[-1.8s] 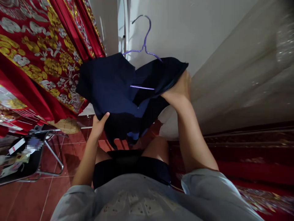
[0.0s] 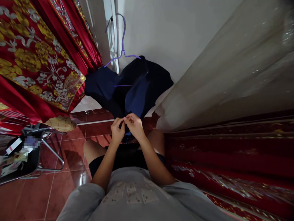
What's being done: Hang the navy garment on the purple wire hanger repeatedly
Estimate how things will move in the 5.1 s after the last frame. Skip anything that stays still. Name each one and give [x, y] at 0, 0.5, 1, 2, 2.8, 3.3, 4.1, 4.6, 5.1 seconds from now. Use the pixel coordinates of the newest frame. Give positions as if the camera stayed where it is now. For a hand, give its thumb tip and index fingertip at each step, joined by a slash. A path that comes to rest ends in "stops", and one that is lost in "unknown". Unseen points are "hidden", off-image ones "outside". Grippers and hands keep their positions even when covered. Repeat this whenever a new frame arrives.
navy garment: [129, 93] [128, 92] [127, 92] [128, 96] [124, 92] [126, 95] [132, 115] [127, 124] [123, 112]
left hand: [125, 121]/[127, 120] [124, 122]/[127, 119] [123, 122]/[126, 120] [124, 94]/[122, 81] [77, 82]/[81, 87] [97, 73]/[93, 76] [115, 101]/[116, 103] [120, 117]/[121, 117] [100, 116]/[98, 120]
right hand: [124, 118]/[126, 118] [124, 120]/[126, 123] [125, 119]/[126, 123] [129, 64]/[128, 76] [125, 106]/[124, 112] [133, 112]/[131, 118] [126, 118]/[126, 113] [125, 108]/[126, 107] [133, 86]/[138, 90]

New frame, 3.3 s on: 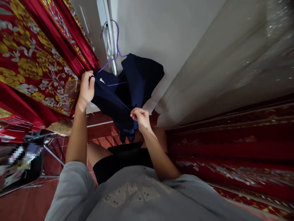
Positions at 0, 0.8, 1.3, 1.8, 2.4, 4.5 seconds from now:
navy garment: [125, 95] [132, 114] [128, 123] [123, 112] [124, 105] [139, 86]
purple wire hanger: [118, 59] [118, 59] [118, 59] [118, 59] [127, 56] [138, 21]
left hand: [95, 76]/[92, 79] [115, 101]/[116, 104] [121, 117]/[121, 117] [101, 117]/[100, 122] [91, 98]/[92, 100] [95, 57]/[93, 53]
right hand: [133, 111]/[131, 117] [126, 117]/[127, 113] [125, 107]/[126, 107] [131, 86]/[136, 89] [141, 84]/[148, 88] [175, 64]/[168, 64]

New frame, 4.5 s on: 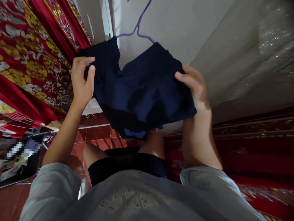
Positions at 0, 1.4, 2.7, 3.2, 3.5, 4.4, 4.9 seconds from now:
navy garment: [136, 92] [122, 97] [121, 95] [121, 95] [124, 93] [123, 94] [123, 96]
purple wire hanger: [137, 36] [111, 56] [111, 66] stops
left hand: [97, 64]/[96, 60] [112, 113]/[115, 100] [117, 120]/[118, 119] [116, 123]/[115, 119] [124, 124]/[124, 123] [123, 124]/[123, 125] [120, 123]/[119, 124]
right hand: [168, 75]/[163, 74] [172, 64]/[160, 67] [119, 110]/[121, 102] [118, 112]/[119, 113] [121, 121]/[123, 122] [122, 121]/[124, 125] [119, 112]/[123, 114]

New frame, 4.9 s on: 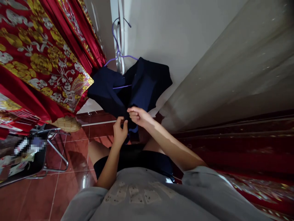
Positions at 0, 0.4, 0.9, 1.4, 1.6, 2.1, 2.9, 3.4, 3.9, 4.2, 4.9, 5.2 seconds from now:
navy garment: [130, 91] [124, 94] [130, 94] [132, 95] [125, 89] [133, 99] [132, 109] [128, 105] [128, 109] [127, 109] [133, 95] [139, 98]
left hand: [126, 120]/[126, 121] [130, 115]/[129, 116] [131, 74]/[129, 74] [124, 68]/[122, 69] [83, 58]/[82, 66] [105, 101]/[104, 108] [116, 121]/[113, 124] [93, 93]/[95, 95] [102, 84]/[101, 79] [97, 84]/[101, 82] [96, 68]/[96, 72] [98, 68]/[98, 77]
right hand: [127, 108]/[130, 110] [128, 60]/[133, 68] [127, 72]/[136, 77] [127, 87]/[129, 90] [127, 98]/[130, 102] [129, 107]/[131, 109] [131, 82]/[130, 77] [137, 84]/[146, 88] [138, 86]/[148, 91] [137, 86]/[146, 92] [161, 69]/[163, 67] unknown

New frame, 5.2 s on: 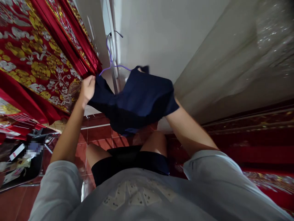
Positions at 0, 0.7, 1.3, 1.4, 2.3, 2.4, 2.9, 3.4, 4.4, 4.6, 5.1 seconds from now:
navy garment: [133, 101] [130, 89] [117, 132] [113, 134] [136, 111] [132, 113] [129, 110] [122, 94] [127, 97] [125, 95] [128, 92]
purple wire hanger: [113, 68] [98, 61] [113, 106] [113, 105] [114, 92] [114, 90] [126, 77] [128, 71] [133, 60] [123, 57] [126, 56]
left hand: [94, 74]/[95, 83] [98, 68]/[94, 72] [122, 105]/[113, 111] [126, 108]/[118, 112] [115, 96]/[116, 102] [115, 92]/[114, 97] [118, 87]/[112, 75] [108, 83]/[99, 79] [119, 109]/[114, 109] [119, 107]/[113, 105] [117, 108]/[113, 106]

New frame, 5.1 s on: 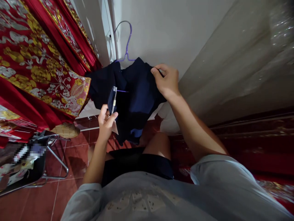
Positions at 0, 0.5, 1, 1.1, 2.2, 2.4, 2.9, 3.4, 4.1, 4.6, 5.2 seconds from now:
navy garment: [130, 95] [129, 91] [127, 92] [127, 96] [130, 99] [130, 100] [131, 97] [130, 95] [131, 92] [132, 98] [130, 104]
purple wire hanger: [126, 58] [128, 51] [117, 52] [117, 58] [122, 66] stops
left hand: [119, 112]/[114, 110] [123, 112]/[120, 110] [121, 111]/[118, 112] [122, 113]/[119, 112] [114, 111]/[113, 116] [126, 119]/[125, 123] [124, 136]/[126, 133] [129, 132]/[130, 133] [132, 134]/[133, 136] [134, 137]/[136, 138] [138, 129]/[138, 127]

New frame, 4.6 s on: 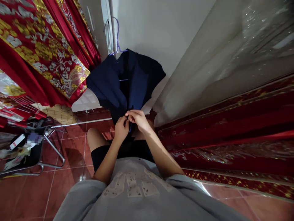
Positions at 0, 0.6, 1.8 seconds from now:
left hand: [127, 121]/[129, 122] [131, 113]/[131, 111] [84, 72]/[87, 81]
right hand: [127, 111]/[126, 115] [124, 68]/[121, 77] [121, 101]/[121, 106]

